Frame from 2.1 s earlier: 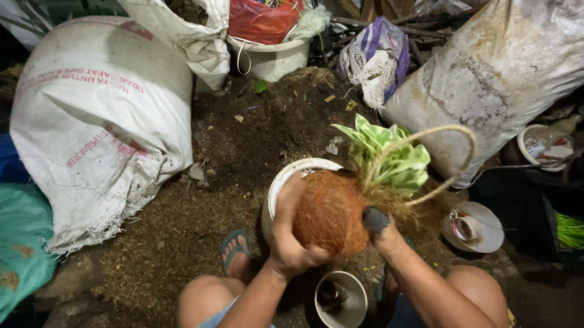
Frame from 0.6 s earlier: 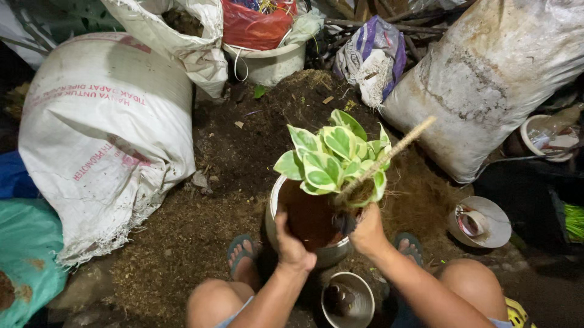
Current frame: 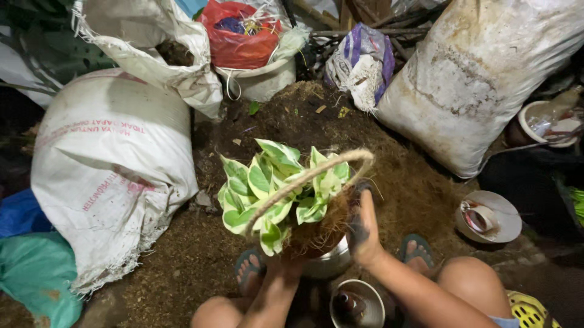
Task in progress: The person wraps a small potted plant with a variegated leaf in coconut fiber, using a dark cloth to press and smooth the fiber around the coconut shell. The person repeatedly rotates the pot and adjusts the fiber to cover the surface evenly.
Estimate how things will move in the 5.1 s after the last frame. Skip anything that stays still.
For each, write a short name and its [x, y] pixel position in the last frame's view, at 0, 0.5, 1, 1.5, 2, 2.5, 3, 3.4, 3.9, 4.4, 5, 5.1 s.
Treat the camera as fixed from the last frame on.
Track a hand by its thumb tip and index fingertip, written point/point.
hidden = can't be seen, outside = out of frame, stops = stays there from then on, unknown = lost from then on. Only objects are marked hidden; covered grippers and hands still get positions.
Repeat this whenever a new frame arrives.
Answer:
variegated plant in coconut fiber ball with rope handle: [299, 211] [308, 191] [290, 203] [298, 212] [302, 210] [299, 217] stops
tuft of loose brown coconut fiber: hidden hidden hidden hidden hidden hidden hidden hidden [410, 211] [409, 192] [358, 278] [345, 277]
left hand: [284, 211]/[300, 195] [304, 212]/[303, 197] [288, 211]/[281, 197] [306, 224]/[296, 211] [302, 238]/[283, 234] [367, 298]/[354, 278] [361, 281]/[355, 259] [363, 274]/[355, 250] [367, 275]/[361, 257] [373, 286]/[365, 260] [350, 265]/[344, 261] [338, 258]/[337, 256]
right hand: [350, 221]/[349, 193] [357, 186]/[343, 182] [337, 212]/[333, 194] [340, 228]/[336, 214] [417, 199]/[417, 195] [379, 208]/[387, 201] [393, 187]/[396, 180] [419, 216]/[424, 211] [396, 222]/[401, 214] [419, 196]/[417, 184] [362, 286]/[352, 265] [355, 275]/[345, 262]

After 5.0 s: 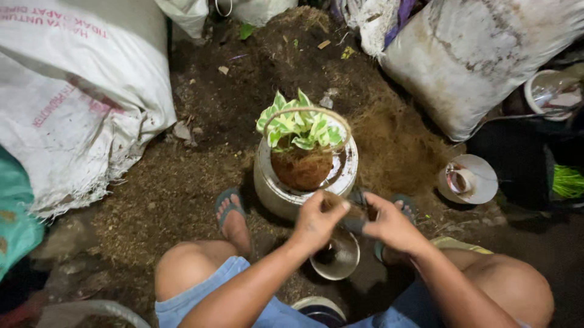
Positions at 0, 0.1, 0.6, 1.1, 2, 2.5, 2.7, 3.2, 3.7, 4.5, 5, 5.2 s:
tuft of loose brown coconut fiber: [351, 217] [339, 215] [335, 191] [344, 211] [349, 203] [347, 196] [403, 147] [420, 158] [411, 155] [481, 120] [388, 176] [372, 191]
left hand: [347, 204]/[340, 199] [336, 196]/[334, 194] [337, 206]/[330, 188] [345, 207]/[336, 203] [339, 206]/[336, 193] [346, 203]/[337, 183] [351, 204]/[340, 182] [349, 213]/[341, 195] [352, 227]/[346, 202] [373, 203]/[367, 178] [384, 196]/[363, 167] [370, 188]/[370, 171]
right hand: [355, 224]/[346, 204] [350, 214]/[340, 200] [347, 193]/[341, 178] [351, 190]/[346, 182] [363, 184]/[365, 172] [360, 187]/[356, 172] [404, 151]/[407, 135] [418, 157]/[422, 158] [402, 162]/[410, 160] [502, 113]/[502, 99] [410, 169]/[403, 155] [390, 178]/[376, 170]

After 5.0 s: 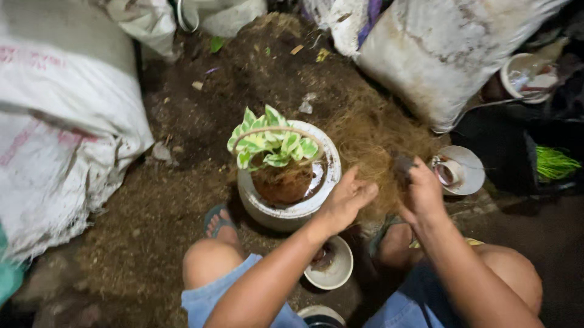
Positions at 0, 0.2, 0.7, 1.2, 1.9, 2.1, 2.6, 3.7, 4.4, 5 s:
variegated plant in coconut fiber ball with rope handle: [278, 164] [278, 164] [278, 164] [281, 161] [269, 159] [270, 159] [279, 157] [286, 171] stops
tuft of loose brown coconut fiber: [381, 173] [367, 190] [365, 183] [330, 152] [294, 168] [295, 174] [298, 167] [300, 193] hidden hidden
left hand: [378, 193]/[355, 166] [364, 186]/[363, 169] [324, 201]/[303, 191] [295, 167]/[275, 155] [283, 165]/[274, 159] [288, 166]/[279, 162] [303, 181]/[254, 160] [312, 209]/[276, 181] [301, 198]/[300, 180] [313, 216]/[295, 185]
right hand: [402, 163]/[394, 150] [383, 174]/[368, 168] [377, 164]/[372, 160] [338, 147]/[330, 147] [304, 177]/[301, 155] [310, 182]/[308, 166] [332, 158]/[328, 143] [324, 174]/[317, 160] [314, 178]/[315, 169] [322, 180]/[316, 166]

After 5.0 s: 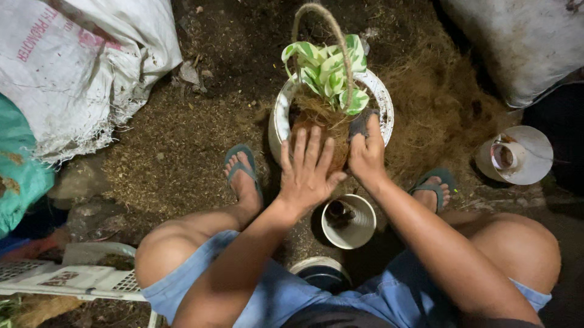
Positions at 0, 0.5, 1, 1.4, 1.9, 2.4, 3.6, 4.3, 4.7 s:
variegated plant in coconut fiber ball with rope handle: [324, 114] [330, 116] [321, 112] [323, 115] [318, 123] [313, 126] [317, 128] [269, 70] [235, 73]
left hand: [341, 173]/[328, 135] [326, 163]/[307, 127] [334, 159]/[292, 122] [312, 132]/[292, 112] [340, 141]/[291, 111] [334, 127]/[321, 108] [336, 131]/[318, 109] [271, 85]/[255, 55] [232, 77]/[236, 58]
right hand: [359, 133]/[355, 115] [365, 132]/[371, 113] [356, 137]/[358, 116] [357, 136]/[366, 115] [350, 142]/[354, 119] [345, 140]/[350, 117] [346, 130]/[343, 113] [336, 152]/[315, 152] [414, 146]/[394, 121]

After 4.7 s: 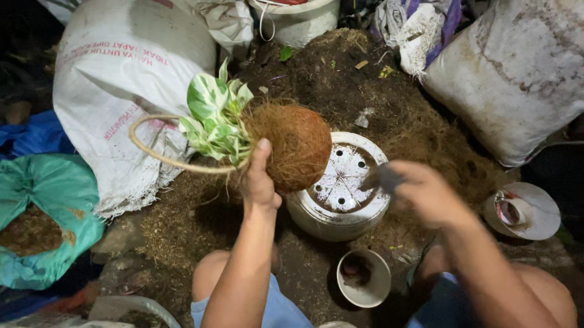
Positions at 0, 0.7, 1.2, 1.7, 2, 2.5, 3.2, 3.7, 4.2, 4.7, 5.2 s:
variegated plant in coconut fiber ball with rope handle: [265, 141] [270, 133] [300, 139] [301, 123] [330, 154] [339, 163] [344, 175] [325, 163] [348, 176] stops
left hand: [263, 144]/[265, 132] [254, 134]/[272, 116] [284, 136]/[293, 123] [289, 143]/[298, 131] [278, 150]/[305, 140] [332, 169]/[328, 132] [334, 187]/[335, 138] [321, 173]/[323, 142] [323, 188]/[339, 160] [306, 178]/[329, 140] [344, 168]/[344, 152]
right hand: [404, 193]/[386, 175] [509, 124]/[496, 127] [354, 191]/[345, 184] [351, 234]/[343, 219] [400, 178]/[392, 165] [351, 169]/[346, 162] [371, 149]/[363, 138] [369, 231]/[360, 214] [339, 192]/[336, 183] [388, 176]/[378, 164] [332, 194]/[325, 188]

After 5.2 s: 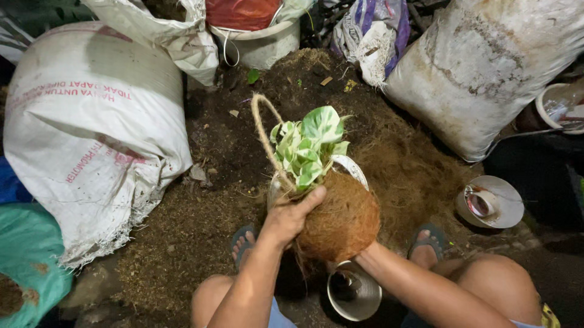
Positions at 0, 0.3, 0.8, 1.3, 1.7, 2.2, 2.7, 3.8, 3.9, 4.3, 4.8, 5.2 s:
variegated plant in coconut fiber ball with rope handle: [327, 196] [333, 196] [337, 199] [293, 168] [318, 198] [324, 192] [321, 199] [339, 218] [339, 218] [322, 211] [306, 204] [320, 211]
left hand: [324, 192]/[322, 176] [324, 211]/[327, 201] [318, 219]/[325, 194] [281, 169]/[287, 154] [308, 198]/[309, 180] [303, 197]/[311, 177] [318, 204]/[314, 180] [328, 237]/[335, 204] [325, 221]/[334, 201] [314, 220]/[321, 188] [307, 207]/[311, 178] [309, 216]/[316, 184]
right hand: [315, 215]/[307, 210] [317, 219]/[310, 213] [325, 213]/[319, 206] [333, 242]/[329, 233] [364, 203]/[356, 191] [318, 227]/[314, 209] [364, 198]/[354, 189] [338, 208]/[330, 203] [336, 210]/[328, 203] [327, 219]/[319, 208] [368, 224]/[354, 206] [333, 199]/[324, 190]

